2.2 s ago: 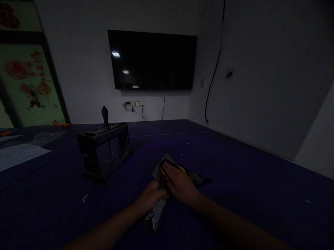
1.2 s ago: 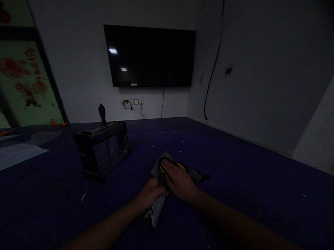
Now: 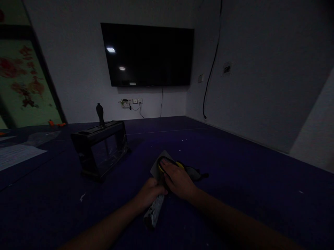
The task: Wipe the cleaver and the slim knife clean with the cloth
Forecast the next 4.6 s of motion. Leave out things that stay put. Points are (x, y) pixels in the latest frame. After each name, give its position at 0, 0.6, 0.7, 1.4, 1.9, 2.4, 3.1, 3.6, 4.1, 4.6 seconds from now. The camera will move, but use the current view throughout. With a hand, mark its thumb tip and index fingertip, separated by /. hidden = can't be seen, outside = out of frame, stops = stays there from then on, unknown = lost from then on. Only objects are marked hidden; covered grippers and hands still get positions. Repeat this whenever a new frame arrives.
left hand: (165, 192)/(164, 192) (164, 191)/(164, 192) (164, 191)/(164, 192) (163, 190)/(163, 193) (164, 191)/(163, 191) (162, 192)/(162, 192) (162, 192)/(160, 193) (160, 190)/(161, 190) (160, 192)/(164, 187) (159, 186)/(162, 189)
right hand: (167, 176)/(160, 164) (166, 177)/(159, 165) (166, 177)/(158, 166) (165, 174)/(159, 162) (165, 176)/(157, 164) (165, 171)/(162, 158) (165, 173)/(160, 159) (169, 168)/(164, 158) (167, 167)/(166, 154) (169, 168)/(164, 159)

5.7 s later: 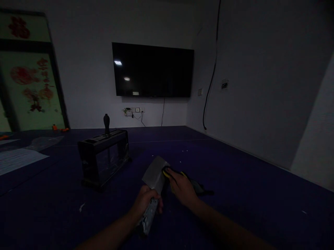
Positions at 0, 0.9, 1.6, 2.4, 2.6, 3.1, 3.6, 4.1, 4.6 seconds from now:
steel cleaver with marbled handle: (153, 185) (160, 177) (159, 184) (155, 182) (156, 183) (153, 184) stops
left hand: (158, 196)/(162, 204) (159, 191)/(149, 169) (155, 190)/(156, 182) (154, 176)/(157, 181) (153, 177)/(157, 182) (153, 177)/(156, 184) stops
right hand: (171, 178)/(164, 170) (176, 174)/(169, 170) (177, 172)/(170, 168) (176, 174)/(170, 168) (180, 171)/(175, 164) (166, 192)/(158, 185) (167, 193)/(158, 184) (167, 196)/(159, 189) (166, 191)/(158, 185)

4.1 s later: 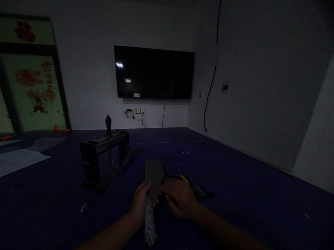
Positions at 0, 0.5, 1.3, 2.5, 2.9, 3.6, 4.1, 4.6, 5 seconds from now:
steel cleaver with marbled handle: (154, 187) (154, 187) (155, 187) (156, 190) (156, 191) (155, 191) stops
left hand: (153, 179)/(156, 186) (154, 179)/(156, 187) (155, 179)/(156, 188) (158, 183)/(158, 189) stops
right hand: (168, 198)/(160, 191) (167, 193)/(159, 186) stops

